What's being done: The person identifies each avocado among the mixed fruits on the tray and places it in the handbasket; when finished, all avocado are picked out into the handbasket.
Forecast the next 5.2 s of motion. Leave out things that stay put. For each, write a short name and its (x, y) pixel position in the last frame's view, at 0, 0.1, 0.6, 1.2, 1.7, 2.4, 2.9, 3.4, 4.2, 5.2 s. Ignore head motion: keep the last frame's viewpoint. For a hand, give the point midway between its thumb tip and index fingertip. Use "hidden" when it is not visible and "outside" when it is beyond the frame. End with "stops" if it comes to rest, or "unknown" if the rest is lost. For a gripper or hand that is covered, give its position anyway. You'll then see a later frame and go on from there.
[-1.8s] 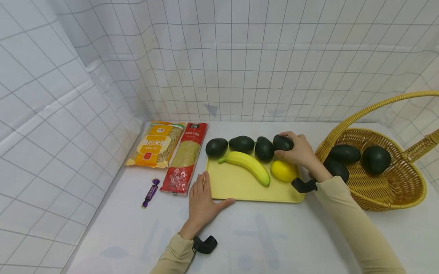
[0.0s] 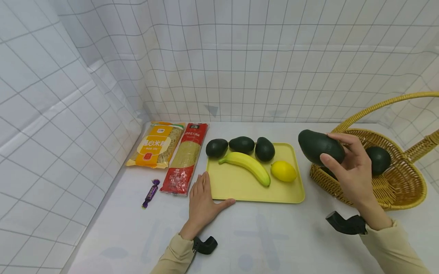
dark green avocado: (321, 148) (331, 149) (366, 155) (376, 165) (372, 177) (367, 181) (364, 184) stops
right hand: (318, 147) (330, 146) (368, 147) (375, 157) (363, 167) (358, 173) (358, 178) (362, 177) (366, 170) (313, 159)

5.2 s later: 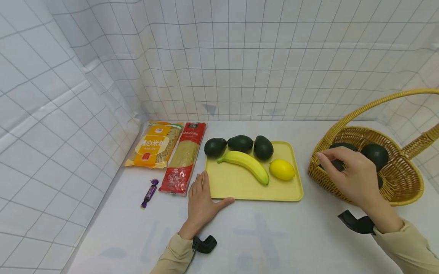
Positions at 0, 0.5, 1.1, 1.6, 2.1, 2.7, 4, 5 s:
dark green avocado: (263, 148) (263, 148) (263, 148) (263, 148) (263, 147) (264, 148) (265, 139) (285, 153)
right hand: (311, 157) (265, 147) (253, 142) (252, 142) (250, 143) (249, 145) (252, 135) (275, 154)

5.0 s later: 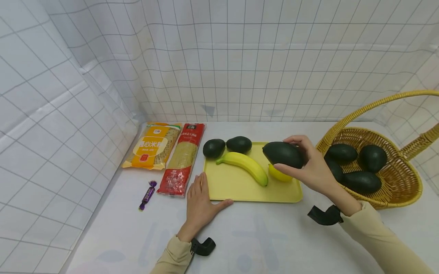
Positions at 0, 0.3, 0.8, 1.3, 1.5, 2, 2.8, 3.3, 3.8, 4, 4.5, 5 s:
dark green avocado: (284, 155) (304, 158) (335, 161) (364, 160) (371, 159) (372, 153) (358, 158) (359, 158) (359, 160) (360, 161) (361, 167) (358, 170)
right hand: (274, 155) (295, 157) (333, 152) (368, 148) (374, 147) (368, 144) (349, 152) (349, 152) (347, 154) (345, 155) (350, 162) (351, 163)

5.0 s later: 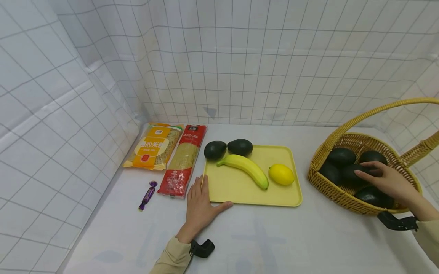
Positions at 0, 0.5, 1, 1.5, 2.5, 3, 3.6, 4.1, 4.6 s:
dark green avocado: (239, 148) (239, 148) (239, 148) (239, 148) (239, 148) (240, 148) (241, 147) (247, 148) (257, 150)
right hand: (351, 168) (351, 168) (322, 171) (267, 172) (233, 145) (230, 142) (231, 143) (236, 143) (245, 146)

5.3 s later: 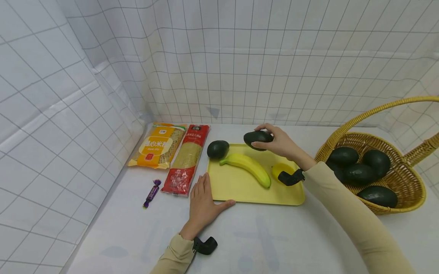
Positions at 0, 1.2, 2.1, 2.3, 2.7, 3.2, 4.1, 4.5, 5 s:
dark green avocado: (259, 140) (296, 155) (380, 160) (388, 153) (385, 146) (377, 147) (365, 147) (362, 148) (354, 151)
right hand: (247, 138) (291, 154) (377, 154) (383, 148) (377, 141) (362, 139) (350, 139) (349, 139) (342, 145)

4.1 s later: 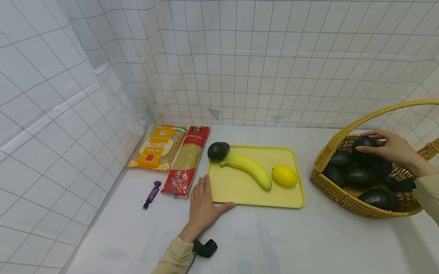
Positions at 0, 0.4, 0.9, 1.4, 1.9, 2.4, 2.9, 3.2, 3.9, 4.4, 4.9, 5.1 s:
dark green avocado: (367, 150) (364, 151) (356, 154) stops
right hand: (352, 141) (350, 141) (343, 147) (343, 147) (348, 159) (318, 187) (261, 187) (233, 171) (210, 149) (206, 149) stops

